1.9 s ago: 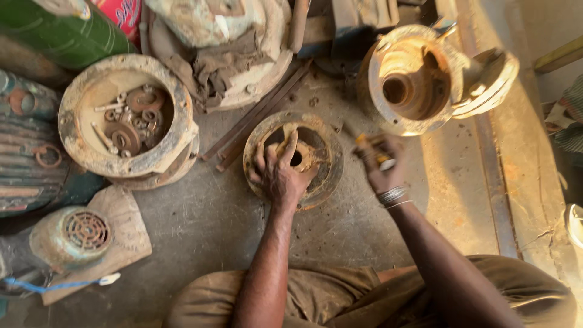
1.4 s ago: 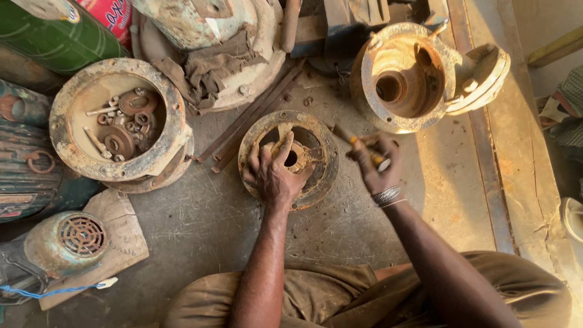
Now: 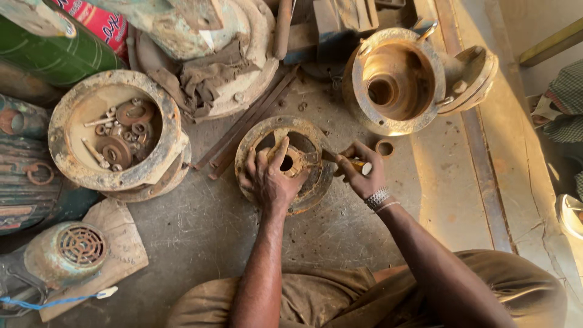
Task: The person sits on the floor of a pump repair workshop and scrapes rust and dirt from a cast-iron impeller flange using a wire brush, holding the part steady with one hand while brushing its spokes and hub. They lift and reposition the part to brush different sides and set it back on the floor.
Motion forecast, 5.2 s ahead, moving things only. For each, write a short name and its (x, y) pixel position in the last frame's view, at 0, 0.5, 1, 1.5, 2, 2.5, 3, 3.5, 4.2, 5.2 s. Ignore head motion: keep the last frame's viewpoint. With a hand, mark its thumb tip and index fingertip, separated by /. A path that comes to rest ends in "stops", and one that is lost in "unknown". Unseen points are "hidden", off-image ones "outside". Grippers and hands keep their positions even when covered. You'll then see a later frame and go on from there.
rusty spoked cast-iron impeller flange: (285, 165) (285, 165) (274, 160) (265, 157) (271, 154) (284, 153) (293, 148) (293, 157) (290, 167) (285, 163)
yellow-handled metal scraping tool: (347, 162) (350, 161) (335, 150) (334, 130) (337, 126) (360, 133) (360, 139) (360, 150) (350, 158) (333, 162)
left hand: (310, 175)/(285, 140) (311, 170)/(284, 138) (298, 178)/(270, 133) (297, 178)/(254, 133) (300, 180)/(263, 129) (319, 180)/(283, 132) (333, 172)/(291, 126) (321, 189)/(292, 130) (311, 206)/(290, 140) (306, 208)/(267, 160)
right hand: (346, 152)/(348, 155) (348, 150)/(351, 154) (329, 140)/(334, 148) (331, 129)/(330, 133) (332, 124)/(330, 125) (359, 129)/(356, 127) (360, 132)/(360, 137) (353, 151)/(353, 144) (340, 167)/(347, 156) (318, 167)/(328, 157)

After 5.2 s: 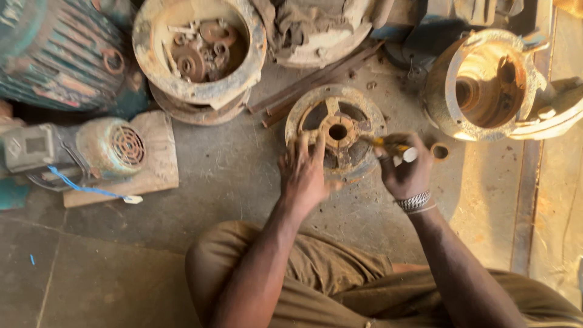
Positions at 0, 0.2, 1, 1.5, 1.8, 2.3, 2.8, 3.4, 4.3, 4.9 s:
yellow-handled metal scraping tool: (390, 147) (388, 150) (379, 157) (377, 161) (379, 160) (371, 162) (399, 144) (378, 157) (373, 158) (379, 160)
left hand: (341, 185)/(320, 125) (350, 166)/(325, 108) (346, 180)/(326, 109) (345, 180)/(326, 108) (342, 178)/(328, 107) (342, 177)/(326, 107) (343, 178)/(326, 108) (338, 173)/(325, 106) (341, 174)/(328, 107) (339, 175)/(330, 107)
right hand: (373, 147)/(385, 141) (375, 150)/(388, 144) (376, 160)/(378, 153) (373, 163)/(376, 157) (373, 160)/(377, 156) (368, 161)/(369, 154) (386, 146)/(397, 140) (368, 155)/(372, 152) (360, 158)/(374, 150) (361, 160)/(369, 156)

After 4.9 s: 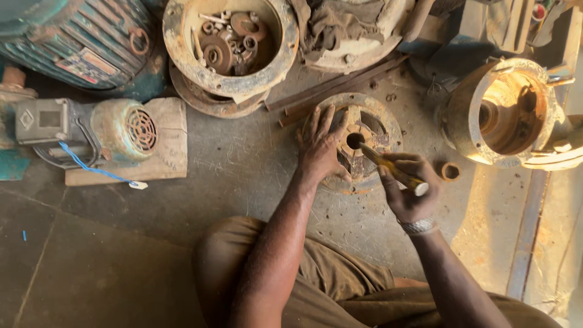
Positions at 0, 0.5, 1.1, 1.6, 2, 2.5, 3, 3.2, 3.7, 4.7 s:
rusty spoked cast-iron impeller flange: (353, 143) (352, 143) (353, 142) (352, 142) (351, 141) (330, 127) (309, 125) (302, 127) (313, 125) (360, 138)
yellow-handled metal scraping tool: (394, 169) (393, 171) (378, 172) (380, 172) (390, 166) (458, 186) (392, 192) (383, 194) (387, 190) (441, 146)
left hand: (346, 180)/(347, 111) (346, 182)/(346, 112) (344, 179)/(346, 113) (343, 181)/(346, 111) (341, 176)/(342, 107) (336, 137)/(300, 103) (302, 145)/(302, 94) (275, 131)/(313, 100) (302, 146)/(327, 101) (360, 159)/(358, 105)
right hand: (375, 168)/(384, 165) (377, 169)/(383, 167) (375, 169)/(380, 164) (374, 166)/(378, 163) (372, 163)/(379, 159) (438, 186)/(451, 177) (377, 200)/(390, 191) (374, 206)/(383, 196) (378, 205)/(381, 195) (439, 142)/(437, 135)

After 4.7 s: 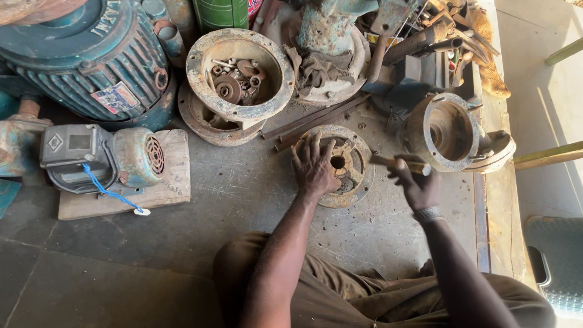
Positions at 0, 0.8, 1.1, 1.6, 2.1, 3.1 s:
yellow-handled metal scraping tool: (401, 165) (369, 148) (367, 149) (359, 146) (359, 143) (368, 143)
left hand: (336, 184)/(330, 138) (330, 186)/(315, 135) (333, 188)/(317, 136) (334, 187)/(319, 134) stops
right hand: (399, 161)/(396, 157) (366, 142)/(365, 139) (361, 144)/(359, 140) (355, 143)/(355, 143) (350, 140)/(352, 141) (364, 140)/(365, 141)

